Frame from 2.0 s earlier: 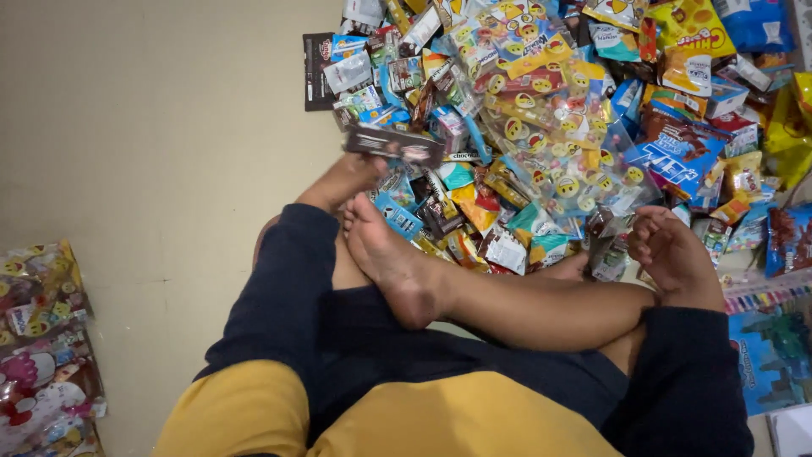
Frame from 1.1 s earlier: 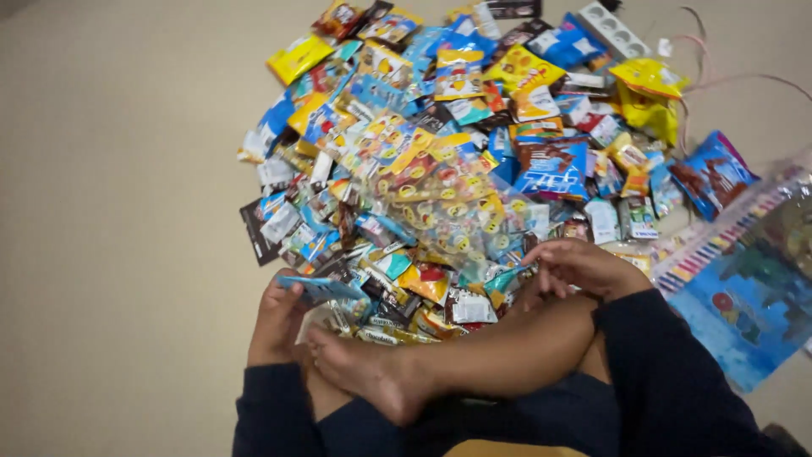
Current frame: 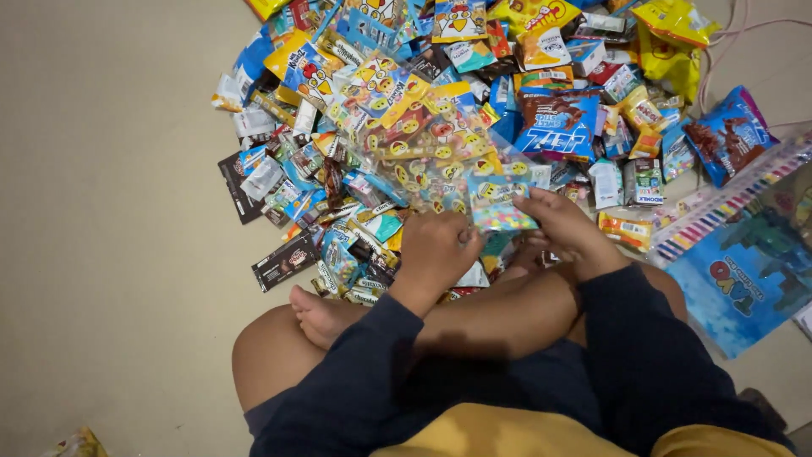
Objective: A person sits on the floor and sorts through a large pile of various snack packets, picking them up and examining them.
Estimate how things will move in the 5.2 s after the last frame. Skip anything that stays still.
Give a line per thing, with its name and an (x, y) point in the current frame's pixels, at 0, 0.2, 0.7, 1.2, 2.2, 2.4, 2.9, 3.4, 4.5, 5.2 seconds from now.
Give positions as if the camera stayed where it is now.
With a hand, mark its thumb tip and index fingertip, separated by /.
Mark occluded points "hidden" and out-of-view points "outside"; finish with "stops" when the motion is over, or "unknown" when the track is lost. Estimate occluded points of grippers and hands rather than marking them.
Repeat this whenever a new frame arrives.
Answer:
light blue candy packet with colorful dots: (501, 203) (461, 159) (446, 166) stops
blue and brown JetZ snack bag: (557, 123) (557, 123) (557, 123) (557, 123) (568, 151) (579, 154) (469, 191) (433, 209) (423, 226) (422, 219)
left hand: (477, 235)/(457, 248) (474, 236)/(457, 246) (447, 277)/(424, 272) (405, 302)/(376, 310) (410, 190)/(417, 195) (384, 207)/(391, 217) (393, 219)/(400, 220) (419, 227)/(410, 217) (400, 213)/(405, 218) (389, 214)/(387, 212)
right hand: (517, 199)/(520, 189) (491, 205)/(488, 177) (528, 206)/(521, 216) (573, 140)/(574, 153) (608, 158)/(592, 165) (621, 151)/(602, 140) (495, 172)/(525, 172) (444, 219)/(467, 187) (460, 190)/(444, 189) (456, 210)/(442, 169)

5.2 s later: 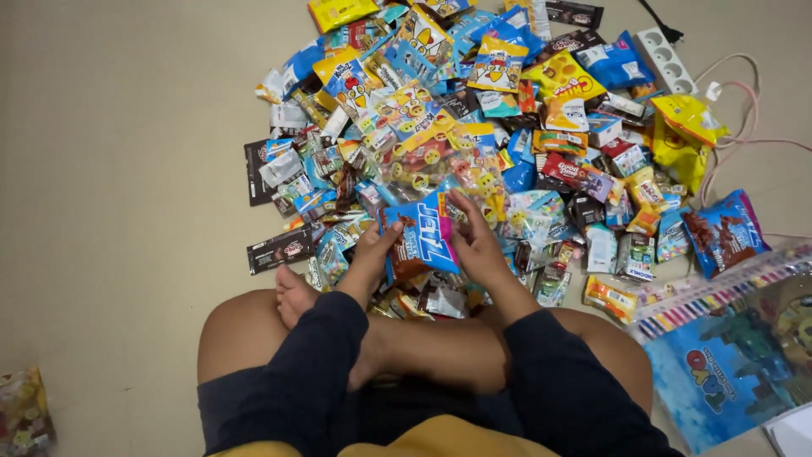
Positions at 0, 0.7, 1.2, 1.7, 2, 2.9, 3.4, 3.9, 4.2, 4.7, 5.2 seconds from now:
blue and brown JetZ snack bag: (421, 236) (426, 226) (423, 225) (420, 240) (417, 245) (423, 219) (410, 208) (405, 222) (416, 245) (411, 248) (415, 207)
left hand: (392, 225)/(390, 224) (412, 235)/(406, 230) (419, 237)/(415, 221) (361, 225)/(380, 226) (394, 240)/(408, 230) (417, 237)/(410, 238) (405, 231)/(402, 239) (373, 219)/(380, 224) (387, 222)/(390, 229) (393, 207)/(427, 210) (362, 217)/(398, 241)
right hand: (455, 233)/(451, 192) (449, 228)/(450, 221) (434, 240)/(448, 211) (453, 217)/(462, 235) (448, 226)/(455, 209) (437, 231)/(448, 223) (444, 222)/(449, 207) (436, 231)/(440, 231) (459, 230)/(455, 190) (451, 229)/(450, 213) (467, 213)/(468, 211)

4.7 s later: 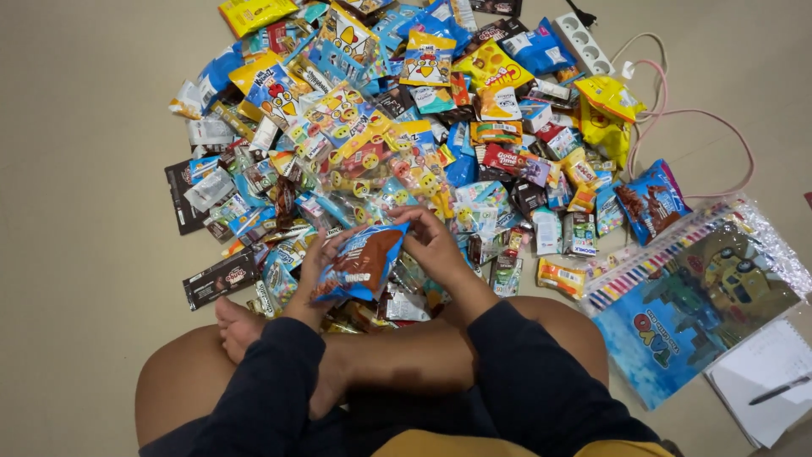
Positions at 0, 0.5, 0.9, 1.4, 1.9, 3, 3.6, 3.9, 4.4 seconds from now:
blue and brown JetZ snack bag: (360, 263) (361, 217) (360, 205) (375, 218) (370, 236) (374, 251) (388, 248) (392, 247) (379, 263)
left hand: (334, 223)/(372, 220) (307, 234)/(349, 254) (357, 240)/(349, 252) (370, 251)/(355, 262) (360, 241)/(353, 231) (368, 242)/(362, 240) (331, 225)/(355, 234) (342, 229)/(358, 233) (352, 233)/(359, 244)
right hand: (399, 237)/(396, 221) (414, 217)/(415, 215) (423, 212)/(418, 217) (398, 225)/(406, 213) (389, 234)/(396, 234) (390, 253)/(396, 230) (397, 224)/(400, 233) (396, 215)/(409, 220) (413, 226)/(408, 197)

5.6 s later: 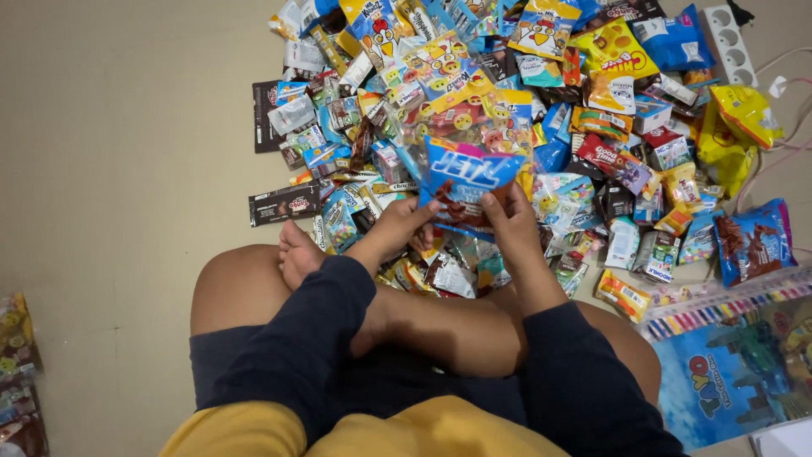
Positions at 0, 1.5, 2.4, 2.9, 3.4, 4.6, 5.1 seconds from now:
blue and brown JetZ snack bag: (466, 187) (449, 205) (468, 206) (450, 205) (452, 212) (456, 184) (468, 212)
left hand: (437, 201)/(432, 216) (426, 197)/(425, 193) (426, 207)/(421, 200) (425, 189)/(421, 201) (381, 174)/(423, 188) (405, 185)/(410, 177) (430, 204)/(428, 183)
right hand: (486, 193)/(489, 182) (468, 201)/(467, 200) (492, 185)/(500, 187) (509, 186)/(495, 186) (500, 190)/(505, 187) (496, 189)/(497, 179) (472, 200)/(484, 217)

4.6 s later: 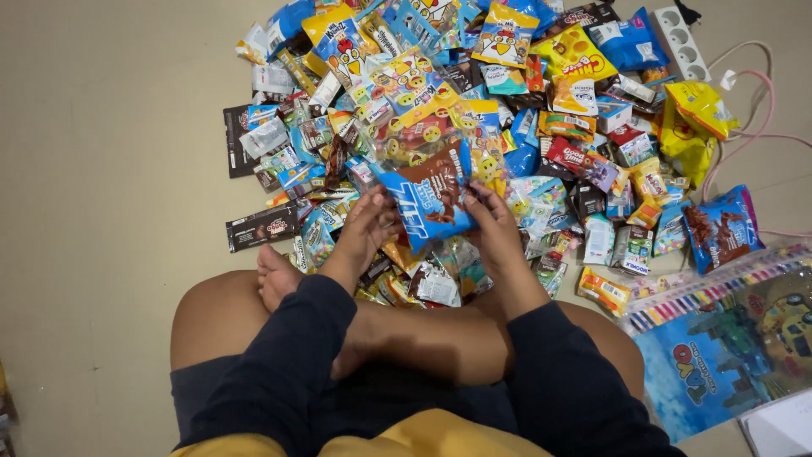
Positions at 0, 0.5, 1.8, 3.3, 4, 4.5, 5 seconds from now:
blue and brown JetZ snack bag: (430, 194) (444, 221) (430, 218) (420, 228) (424, 240) (419, 248) (424, 240)
left hand: (381, 199)/(386, 190) (407, 216)/(403, 195) (385, 195)/(396, 202) (396, 201)/(396, 205) (412, 210)/(402, 220) (402, 198)/(400, 217) (394, 196)/(405, 208)
right hand: (469, 196)/(470, 186) (445, 209)/(459, 225) (448, 205)/(458, 198) (438, 224)/(447, 211) (435, 220)/(439, 209) (430, 227)/(432, 197) (447, 225)/(451, 223)

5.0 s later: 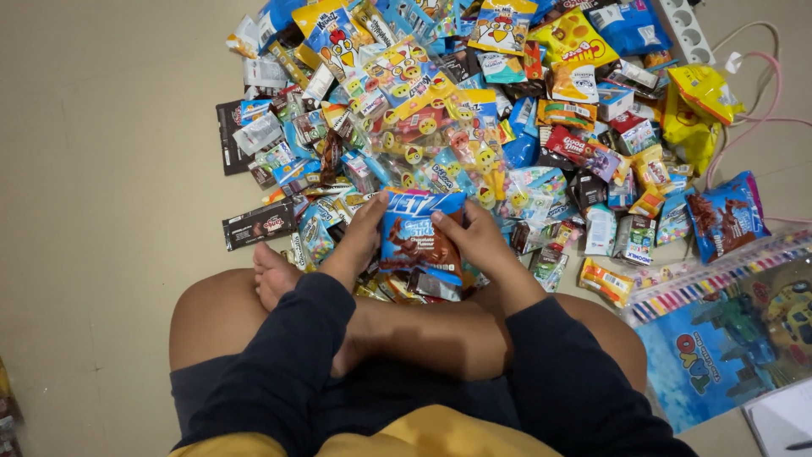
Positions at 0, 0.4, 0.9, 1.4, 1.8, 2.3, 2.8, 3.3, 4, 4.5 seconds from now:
blue and brown JetZ snack bag: (421, 234) (429, 221) (408, 193) (418, 186) (446, 166) (429, 177) (438, 188) (440, 196) (433, 208) (448, 197)
left hand: (389, 190)/(401, 202) (411, 217)/(410, 217) (395, 208)/(390, 208) (409, 208)/(406, 205) (402, 207)/(402, 209) (394, 198)/(395, 193) (405, 208)/(401, 205) (407, 212)/(405, 197) (404, 215)/(393, 203) (318, 281)/(294, 282)
right hand: (444, 218)/(448, 216) (450, 210)/(453, 208) (427, 223)/(434, 197) (440, 207)/(444, 194) (468, 197)/(467, 197) (439, 208)/(443, 208) (450, 199)/(459, 203) (445, 202)/(455, 205) (450, 201)/(459, 209) (470, 181)/(482, 205)

